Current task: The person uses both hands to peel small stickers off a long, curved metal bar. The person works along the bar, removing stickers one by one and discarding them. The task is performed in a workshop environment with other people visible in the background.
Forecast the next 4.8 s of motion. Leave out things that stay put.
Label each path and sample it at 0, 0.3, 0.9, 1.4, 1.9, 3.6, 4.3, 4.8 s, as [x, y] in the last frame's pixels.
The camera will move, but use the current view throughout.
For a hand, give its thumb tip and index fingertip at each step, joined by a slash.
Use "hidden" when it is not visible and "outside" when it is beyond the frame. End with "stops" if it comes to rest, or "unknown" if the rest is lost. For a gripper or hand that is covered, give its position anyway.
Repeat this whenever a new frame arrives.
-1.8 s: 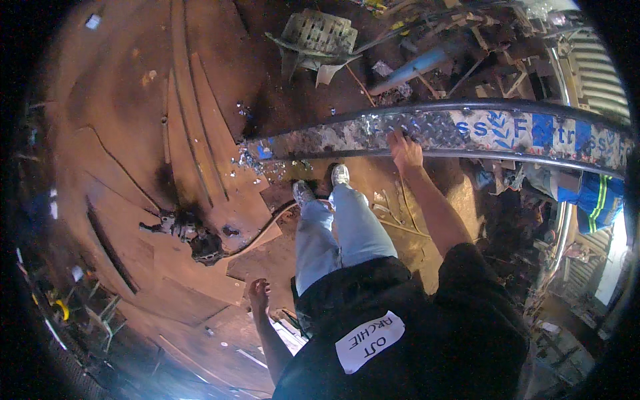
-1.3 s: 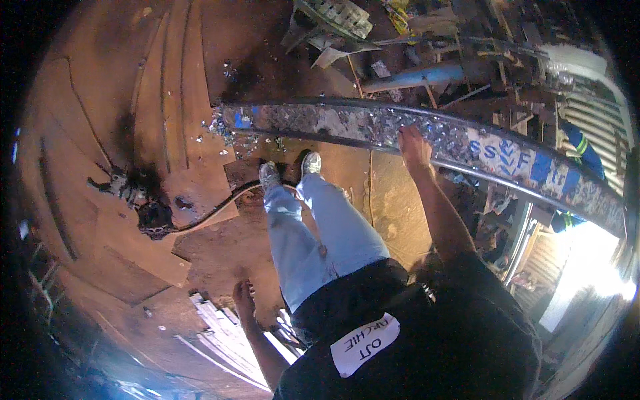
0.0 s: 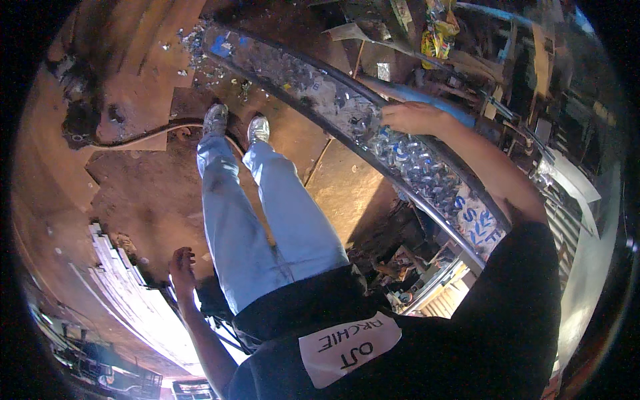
blue and white sticker patch: [381, 124] [384, 126] [384, 129] [381, 131] [383, 126] [372, 131] [402, 144] [400, 140]
left hand: [185, 252]/[189, 250] [205, 249]/[208, 246] [219, 244]/[222, 241] [225, 244]/[227, 241] [232, 248]/[234, 245] [234, 250]/[233, 242] [235, 250]/[231, 238] [219, 243]/[224, 241]
right hand: [391, 129]/[389, 126] [393, 131]/[393, 130] [395, 135]/[393, 134] [393, 137]/[393, 133] [394, 132]/[389, 129] [387, 130]/[391, 127] [405, 148]/[406, 140] [401, 145]/[404, 143]

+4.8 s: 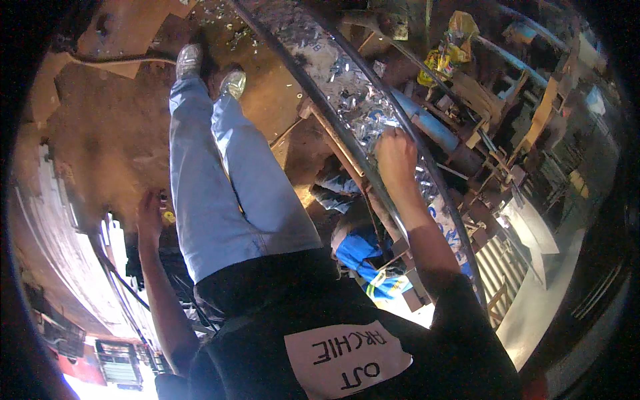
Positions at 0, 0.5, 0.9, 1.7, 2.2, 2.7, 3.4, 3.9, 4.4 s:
blue and white sticker patch: [385, 133] [384, 142] [385, 149] [386, 148] [383, 147] [384, 141] [379, 123] [379, 123] [380, 133]
left hand: [155, 193]/[161, 192] [137, 186]/[144, 185] [134, 184]/[141, 182] [136, 186]/[144, 186] [133, 180]/[140, 181] [129, 182]/[135, 183] [132, 184]/[139, 185] [139, 189]/[145, 189] [143, 190]/[149, 188]
right hand: [384, 138]/[388, 137] [383, 143]/[385, 142] [380, 144]/[384, 139] [381, 145]/[386, 139] [371, 144]/[374, 142] [383, 143]/[387, 133] [382, 140]/[380, 132] [381, 140]/[378, 133] [385, 145]/[378, 135]

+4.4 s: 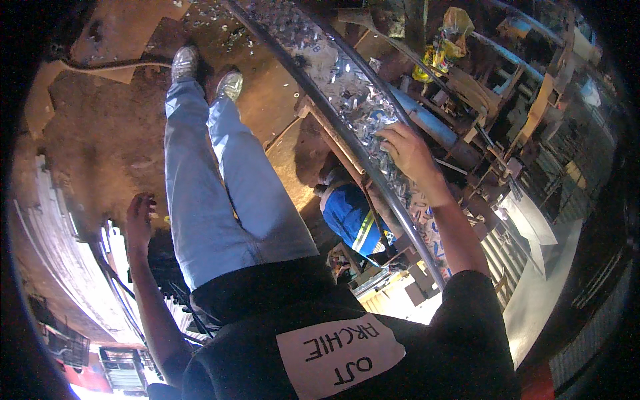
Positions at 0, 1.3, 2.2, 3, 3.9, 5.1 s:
blue and white sticker patch: [381, 132] [381, 128] [388, 126] [378, 118] [377, 117] [385, 128]

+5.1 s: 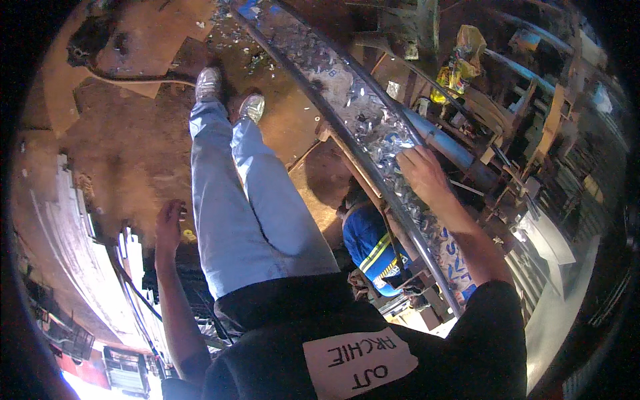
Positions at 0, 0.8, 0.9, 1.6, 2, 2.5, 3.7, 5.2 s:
blue and white sticker patch: [400, 151] hidden hidden hidden [384, 144] [385, 148] [386, 156] [388, 163]
left hand: [177, 205]/[182, 203] [173, 210]/[173, 201] [166, 203]/[170, 196] [213, 122]/[215, 119] [333, 151]/[325, 149] [382, 158]/[386, 146] [377, 156]/[379, 148] [381, 161]/[382, 154]
right hand: [405, 168]/[400, 158] [390, 166]/[390, 161] [381, 164]/[384, 159] [359, 149]/[366, 142] [370, 164]/[376, 155] [448, 256]/[467, 247] [450, 263]/[467, 259] [452, 265]/[467, 259]

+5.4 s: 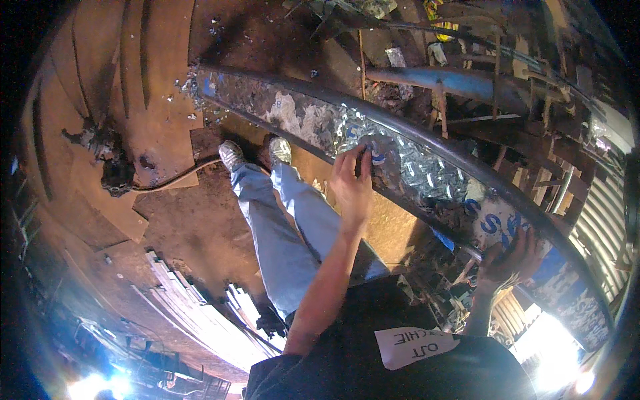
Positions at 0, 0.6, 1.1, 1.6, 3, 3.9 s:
left hand: [366, 154]/[361, 147] [354, 153]/[357, 144] [361, 152]/[359, 142] [358, 151]/[358, 143] [361, 143]/[356, 135] [364, 146]/[355, 138]

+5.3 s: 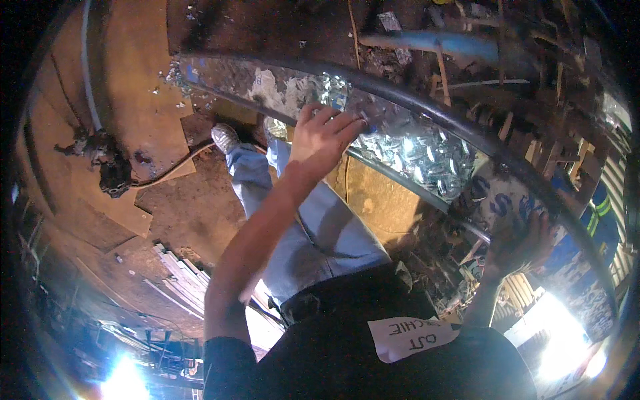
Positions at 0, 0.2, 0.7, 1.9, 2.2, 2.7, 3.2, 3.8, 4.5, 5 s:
left hand: [348, 134]/[359, 122] [350, 129]/[364, 117] [349, 127]/[361, 112] [351, 126]/[364, 108] [351, 121]/[363, 107] [347, 114]/[371, 106] [365, 109]/[358, 106] [345, 114]/[363, 104] [361, 109]/[363, 102] [346, 119]/[360, 110]
right hand: [511, 214]/[537, 209] [511, 213]/[537, 208] [510, 209]/[539, 208] [514, 214]/[539, 208] [519, 217]/[544, 208] [523, 218]/[548, 208] stops

